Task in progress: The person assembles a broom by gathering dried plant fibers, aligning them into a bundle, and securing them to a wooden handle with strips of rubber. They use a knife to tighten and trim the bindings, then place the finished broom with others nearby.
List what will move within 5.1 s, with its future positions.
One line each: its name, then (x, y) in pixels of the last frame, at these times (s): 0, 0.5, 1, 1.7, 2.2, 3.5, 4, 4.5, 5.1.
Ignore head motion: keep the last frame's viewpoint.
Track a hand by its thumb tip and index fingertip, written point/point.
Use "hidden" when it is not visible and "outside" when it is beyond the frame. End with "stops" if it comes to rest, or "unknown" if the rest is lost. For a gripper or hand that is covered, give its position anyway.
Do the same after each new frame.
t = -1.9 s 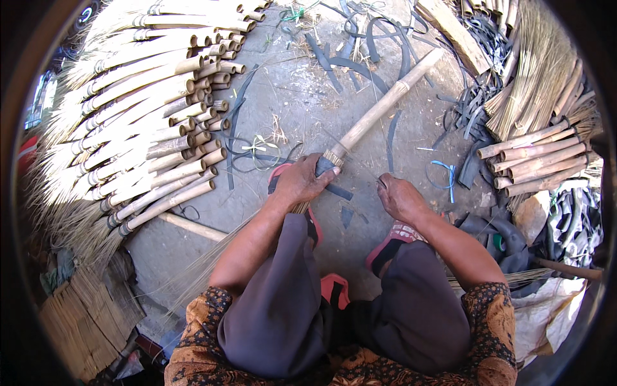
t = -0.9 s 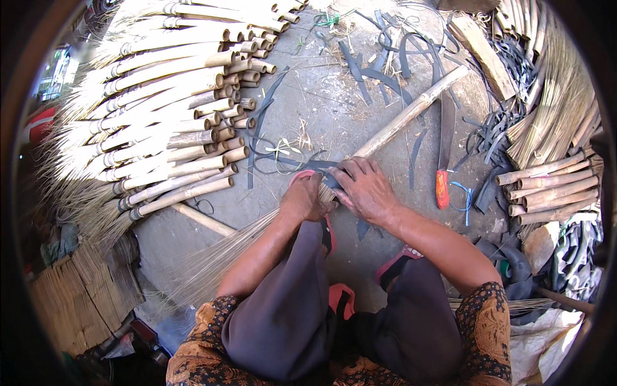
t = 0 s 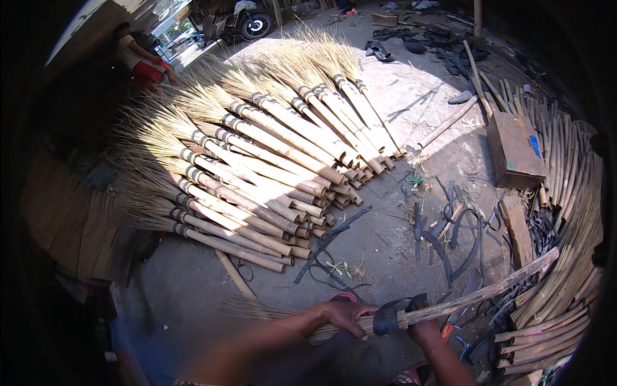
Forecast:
straw broom with wooden handle: (403, 319) (377, 315) (391, 307) (394, 298) (388, 295) (377, 301) (375, 302) (386, 289) (404, 314)
wide black rubber strip: (388, 317) (383, 307) (380, 309) (387, 302) (382, 298) (385, 297) (384, 296) (385, 290) (402, 315)
narrow black rubber strip: hidden hidden hidden hidden (487, 312) (374, 300) (373, 301) (372, 308) (384, 318)
left hand: (364, 340)/(386, 317) (369, 332)/(377, 304) (359, 326)/(367, 310) (364, 326)/(370, 311) (364, 322)/(364, 302) (365, 321)/(363, 291) (364, 320)/(369, 294) (360, 310)/(361, 288) (375, 334)/(383, 316)
right hand: (405, 319)/(408, 312) (378, 316)/(387, 304) (376, 347)/(378, 344) (413, 365)/(413, 361) (482, 313)/(484, 318) (378, 302)/(382, 297) (377, 299)/(381, 297) (380, 339)/(378, 343) (400, 320)/(406, 312)

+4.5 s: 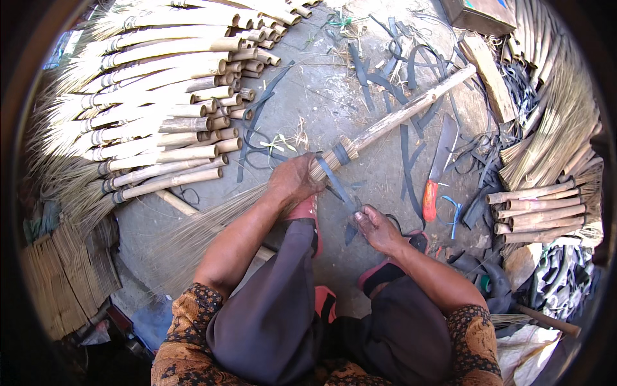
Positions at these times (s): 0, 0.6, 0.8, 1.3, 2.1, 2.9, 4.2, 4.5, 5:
straw broom with wooden handle: (342, 153) (374, 180) (355, 180) (361, 179) (358, 172) (360, 173) (351, 157) (350, 144) (370, 167)
wide black rubber strip: (341, 154) (372, 181) (361, 169) (365, 178) (361, 170) (359, 173) (352, 156) (345, 148) (369, 168)
narrow black rubber strip: (334, 180) (352, 189) (347, 185) (350, 188) (345, 182) (339, 189) (340, 177) (340, 191) (349, 182)
left hand: (321, 188)/(312, 160) (347, 213)/(350, 188) (339, 207)/(333, 184) (342, 208)/(337, 176) (337, 201)/(330, 174) (341, 208)/(344, 205) (336, 179)/(319, 167) (334, 167)/(326, 172) (359, 193)/(345, 180)
right hand: (356, 216)/(356, 221) (372, 187)/(376, 176) (358, 167)/(362, 167) (356, 198)/(359, 205) (347, 179)/(347, 193) (345, 190)/(345, 197) (352, 199)/(357, 216) (369, 235)/(379, 243) (374, 200)/(377, 192)

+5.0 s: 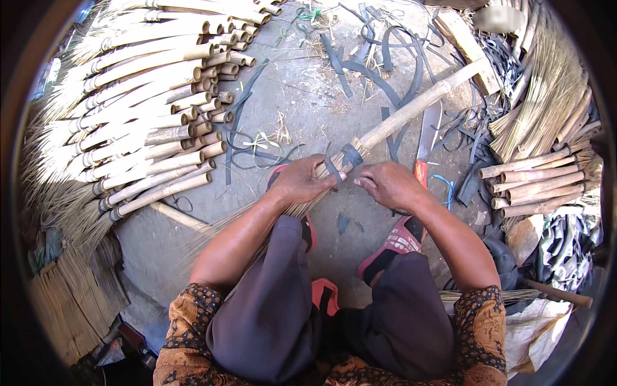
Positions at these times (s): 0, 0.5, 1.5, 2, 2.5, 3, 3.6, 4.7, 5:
straw broom with wooden handle: (353, 153) (342, 165) (346, 151) (347, 152) (318, 122) (280, 133) (179, 105) hidden hidden
wide black rubber strip: (352, 154) (349, 154) (345, 153) (345, 154) (333, 120) (307, 152) (211, 121) hidden hidden
narrow black rubber strip: (334, 171) (332, 173) (332, 167) (331, 169) (305, 124) (279, 135) (130, 137) hidden hidden
left hand: (344, 181)/(331, 169) (338, 188)/(321, 170) (336, 174)/(322, 168) (335, 188)/(323, 165) (321, 215)/(323, 193) (268, 109)/(268, 102) (97, 115)/(112, 101) (227, 351)/(193, 314) (229, 354)/(183, 332)
right hand: (361, 186)/(364, 178) (341, 170)/(340, 159) (337, 187)/(347, 176) (356, 177)/(358, 152) (335, 137)/(337, 108) (286, 168)/(299, 161) (400, 228)/(411, 216) (463, 298)/(439, 270) (490, 353)/(491, 317)

